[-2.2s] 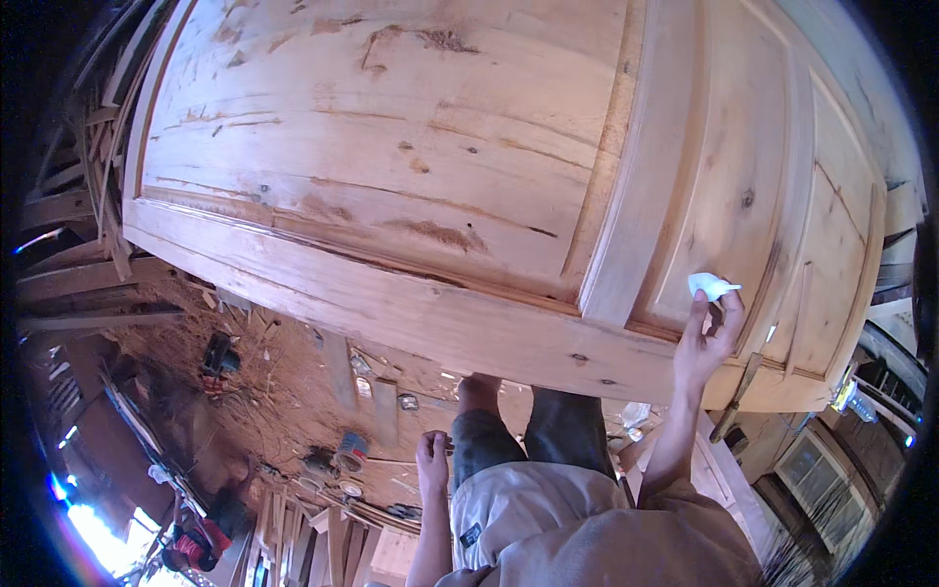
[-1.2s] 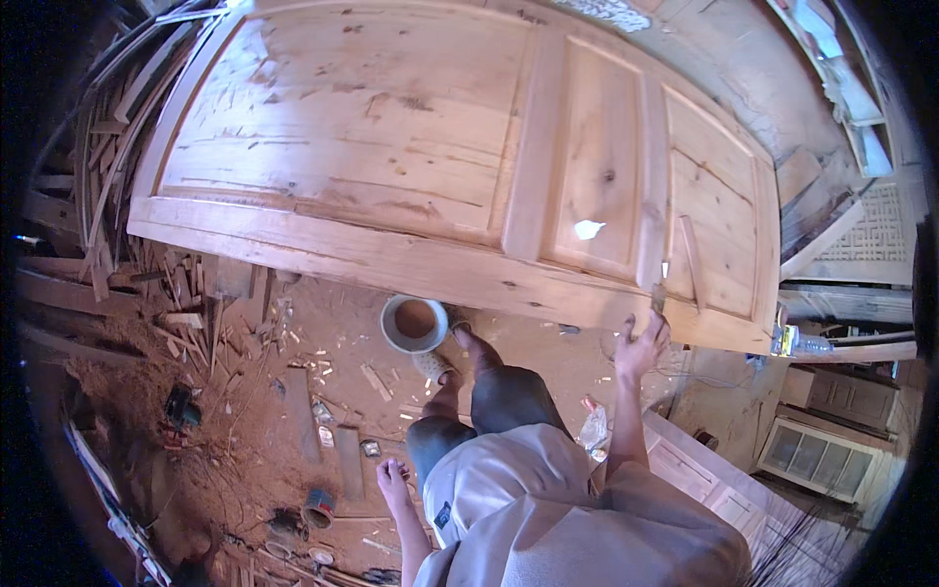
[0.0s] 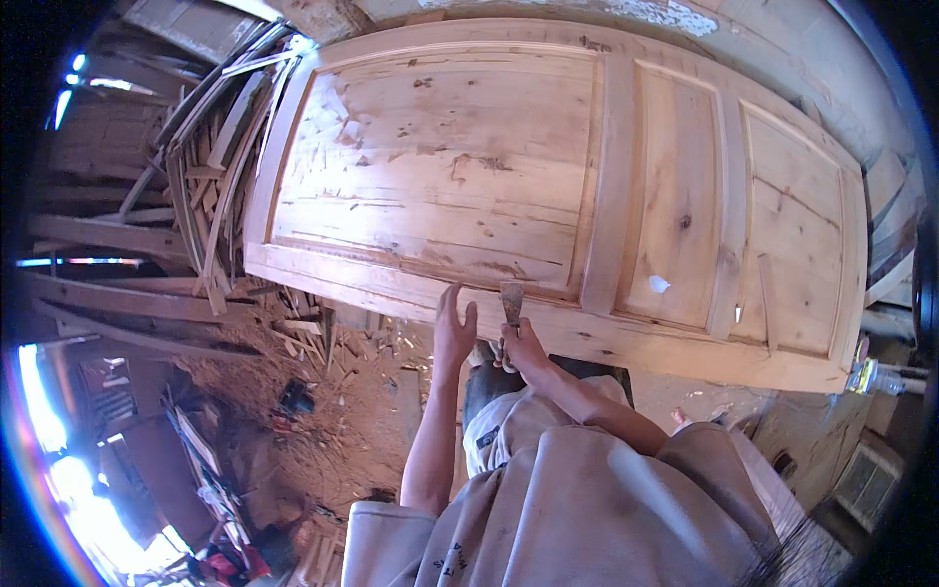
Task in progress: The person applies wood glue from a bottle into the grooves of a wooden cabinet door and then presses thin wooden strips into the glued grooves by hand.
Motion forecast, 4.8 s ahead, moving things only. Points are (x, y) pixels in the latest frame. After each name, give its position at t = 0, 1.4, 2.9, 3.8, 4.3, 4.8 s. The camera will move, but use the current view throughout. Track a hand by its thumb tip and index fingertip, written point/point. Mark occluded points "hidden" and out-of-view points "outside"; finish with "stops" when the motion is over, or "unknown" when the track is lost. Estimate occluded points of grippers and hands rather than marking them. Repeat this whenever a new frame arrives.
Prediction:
wide metal chisel: (511, 323) (546, 330) (591, 251) (577, 250) stops
left hand: (470, 304)/(459, 283) (536, 310)/(554, 285) (454, 362)/(450, 345) (434, 392)/(431, 378) (422, 385)/(418, 371) (432, 390)/(428, 376)
right hand: (502, 327)/(505, 330) (542, 330)/(545, 333) (577, 265)/(589, 260) (573, 278)/(587, 259) stops

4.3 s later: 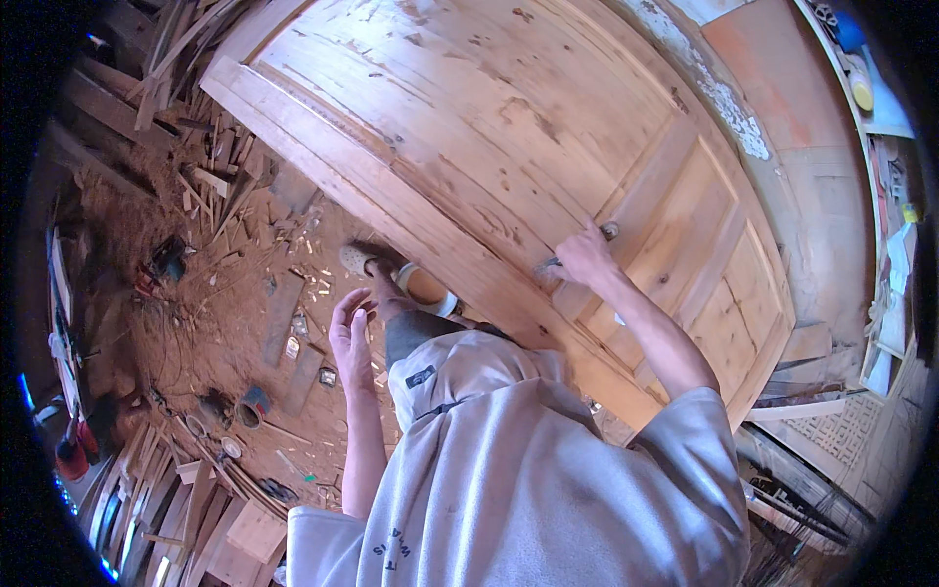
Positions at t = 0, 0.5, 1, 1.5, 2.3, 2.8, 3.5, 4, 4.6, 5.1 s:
wide metal chisel: (577, 254) (575, 253) (573, 246) (556, 242) (575, 253) (571, 250) (551, 242) (567, 236) (482, 140) (557, 255)
right hand: (553, 275)/(573, 263) (549, 276)/(569, 263) (547, 268)/(565, 257) (538, 270)/(555, 254) (546, 279)/(566, 262) (546, 277)/(565, 262) (530, 272)/(551, 255) (539, 257)/(562, 245) (459, 164)/(486, 156) (552, 242)/(554, 218)

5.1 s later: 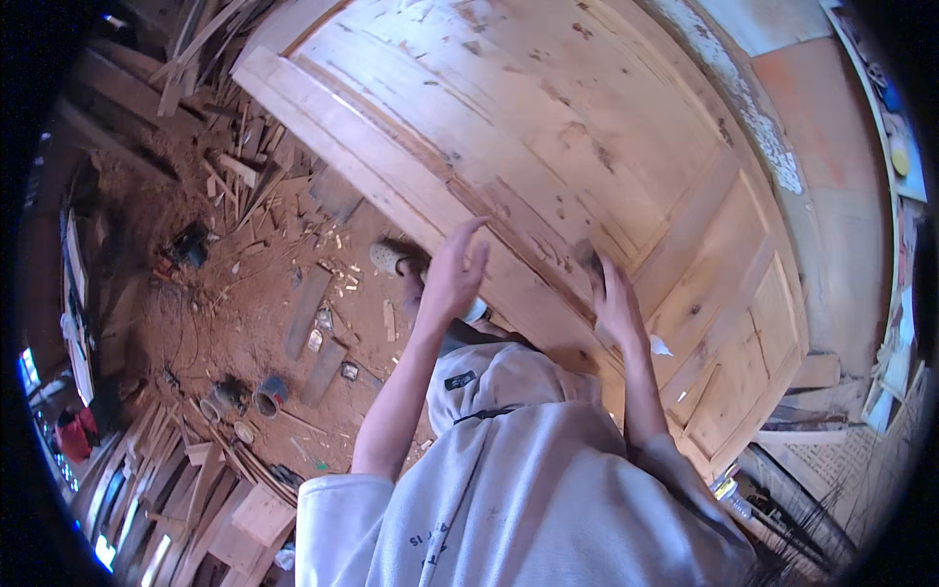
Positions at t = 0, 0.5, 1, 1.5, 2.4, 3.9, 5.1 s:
wide metal chisel: (600, 286) (570, 290) (603, 292) (619, 299) (618, 277) (600, 263) (608, 282)
left hand: (486, 245)/(480, 221) (536, 283)/(544, 243) (508, 291)/(495, 240) (399, 325)/(371, 297) (414, 331)/(388, 302) (419, 336)/(399, 306) (417, 334)/(396, 308)
right hand: (596, 274)/(600, 249) (563, 285)/(561, 257) (603, 294)/(603, 273) (609, 306)/(604, 299) (607, 286)/(604, 287) (590, 278)/(592, 275) (593, 300)/(593, 292)

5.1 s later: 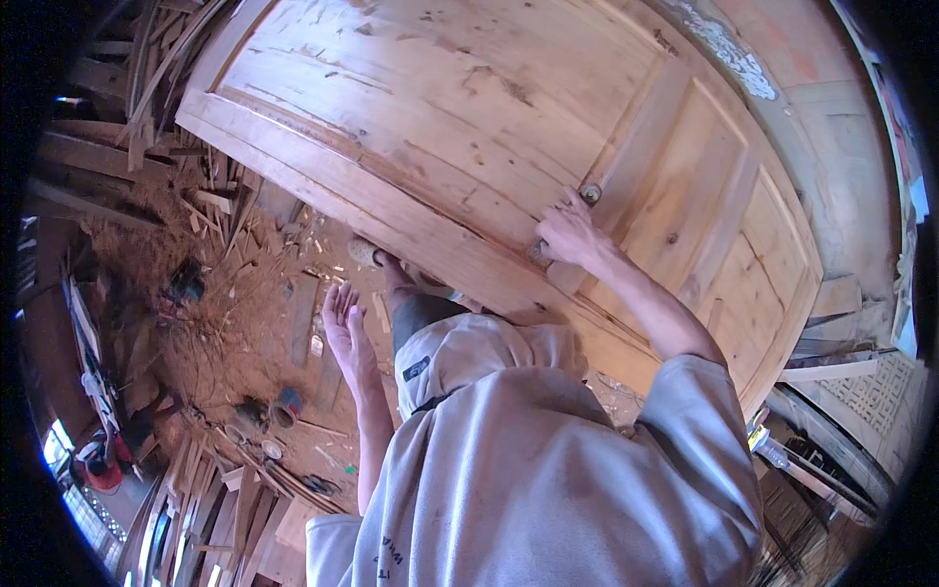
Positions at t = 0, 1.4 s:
wide metal chisel: (565, 225) (543, 211)
right hand: (551, 246)/(550, 238) (536, 228)/(535, 227)

